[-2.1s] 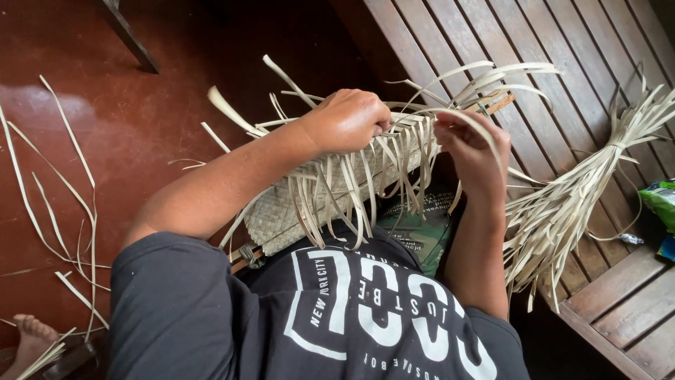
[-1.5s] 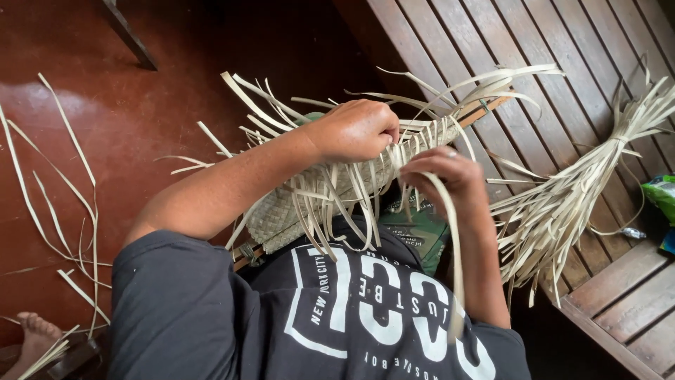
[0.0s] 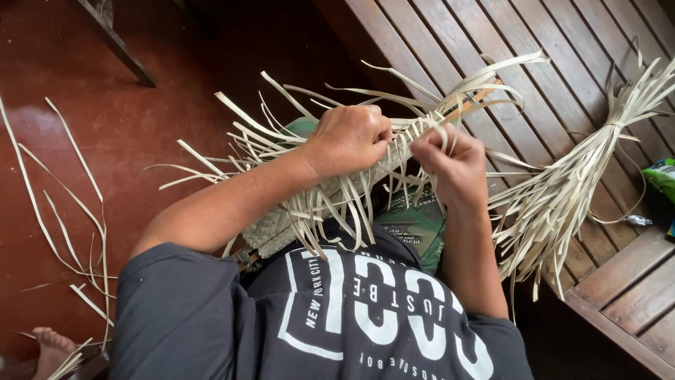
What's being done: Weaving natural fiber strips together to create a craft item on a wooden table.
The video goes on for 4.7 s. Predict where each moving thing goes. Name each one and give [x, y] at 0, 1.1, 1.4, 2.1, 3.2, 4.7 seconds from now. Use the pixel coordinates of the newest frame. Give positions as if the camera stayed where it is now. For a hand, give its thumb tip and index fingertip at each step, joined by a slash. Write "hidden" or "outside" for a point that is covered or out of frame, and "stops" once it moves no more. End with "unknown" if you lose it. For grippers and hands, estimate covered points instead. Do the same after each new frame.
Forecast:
left hand: [382, 143]/[378, 146] [381, 142]/[378, 145] [383, 142]/[374, 140] [344, 127]/[346, 137] [378, 144]/[364, 127] [242, 23]/[211, 9]
right hand: [406, 144]/[415, 149] [428, 141]/[426, 148] [415, 141]/[413, 138] [367, 136]/[373, 107] [397, 135]/[392, 124] [378, 125]/[376, 120]

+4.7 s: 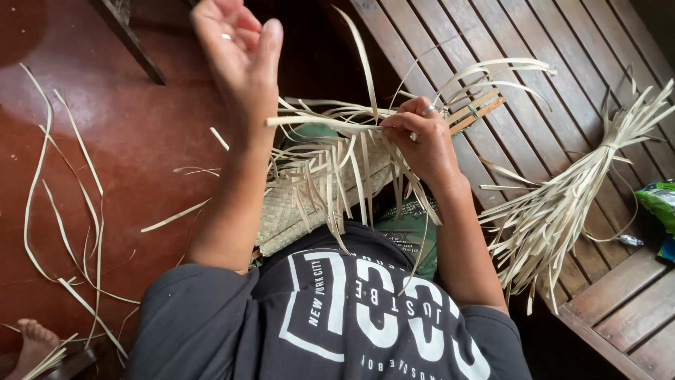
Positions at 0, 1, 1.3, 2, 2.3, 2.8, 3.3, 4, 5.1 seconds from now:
left hand: [269, 22]/[241, 7] [382, 133]/[378, 138] [388, 148]/[391, 149] [382, 143]/[389, 142] [388, 145]/[391, 146] [390, 144]/[389, 153] [390, 138]/[384, 153] [393, 139]/[392, 145] [389, 132]/[385, 142]
right hand: [385, 131]/[383, 125] [390, 128]/[388, 125] [405, 115]/[413, 112] [436, 144]/[443, 139] [392, 136]/[397, 132] [395, 183]/[396, 176] [404, 147]/[403, 152] [407, 134]/[416, 133] [590, 199]/[520, 148]

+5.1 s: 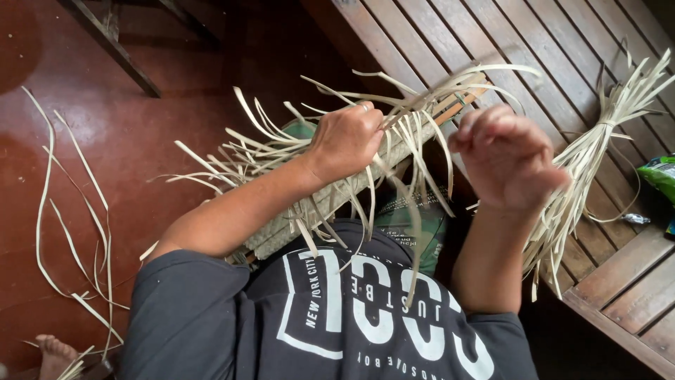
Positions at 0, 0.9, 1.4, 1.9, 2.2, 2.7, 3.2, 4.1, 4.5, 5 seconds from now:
left hand: [373, 128]/[370, 139] [395, 109]/[361, 127] [379, 117]/[377, 112] [333, 79]/[307, 49] [369, 128]/[358, 124] [377, 135]/[378, 141] [379, 138]/[379, 144] [386, 138]/[385, 140] [386, 134]/[386, 138] [383, 130]/[377, 128]
right hand: [565, 183]/[491, 136] [374, 133]/[377, 132] [381, 120]/[385, 125] [372, 124]/[374, 119] [402, 114]/[402, 108] [384, 121]/[393, 116] [390, 157]/[389, 147] [395, 129]/[402, 126] [390, 171]/[388, 164] [387, 151]/[392, 150]

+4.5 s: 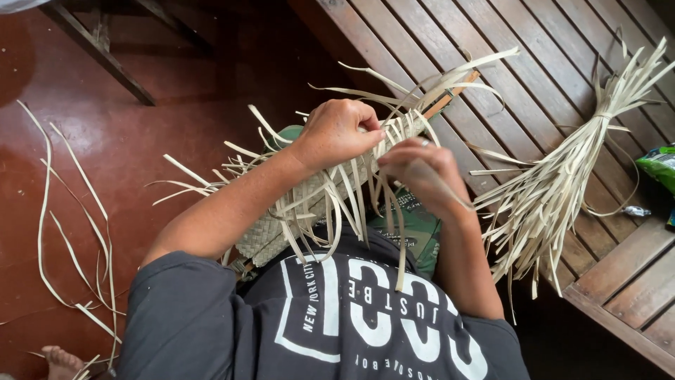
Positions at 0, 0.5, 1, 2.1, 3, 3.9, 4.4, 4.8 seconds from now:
left hand: [377, 136]/[377, 140] [375, 131]/[369, 129] [376, 132]/[369, 135] [377, 123]/[367, 127] [363, 139]/[378, 143] [365, 114]/[360, 131] [360, 116]/[357, 132] [372, 130]/[366, 139]
right hand: [382, 173]/[380, 166] [380, 152]/[385, 150] [432, 122]/[431, 122] [391, 123]/[391, 122] [379, 120]/[377, 117] [376, 126]/[374, 115] [377, 146]/[377, 139] [372, 154]/[371, 146]

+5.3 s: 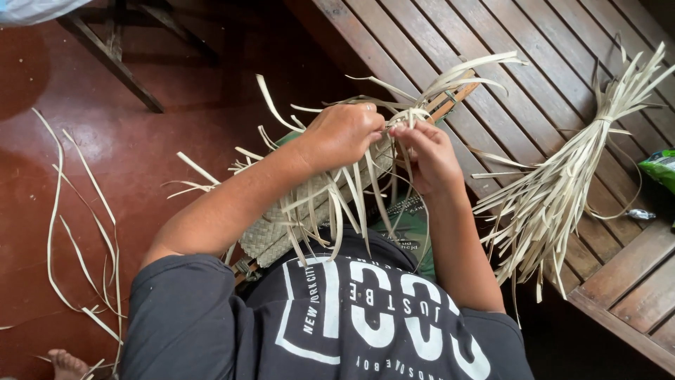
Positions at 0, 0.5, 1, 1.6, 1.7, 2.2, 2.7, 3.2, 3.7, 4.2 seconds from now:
left hand: [380, 136]/[370, 143] [381, 132]/[385, 135] [382, 132]/[386, 133] [381, 125]/[377, 127] [381, 131]/[378, 130] [377, 126]/[371, 133] [379, 124]/[376, 140] [376, 121]/[364, 121] outside [353, 114]/[349, 126]
right hand: [394, 128]/[394, 129] [383, 121]/[387, 113] [391, 152]/[397, 153] [392, 129]/[392, 125] [395, 126]/[394, 123] [404, 126]/[406, 113] [390, 123]/[376, 100] [386, 123]/[388, 100] [373, 113]/[375, 107] [390, 108]/[398, 107]

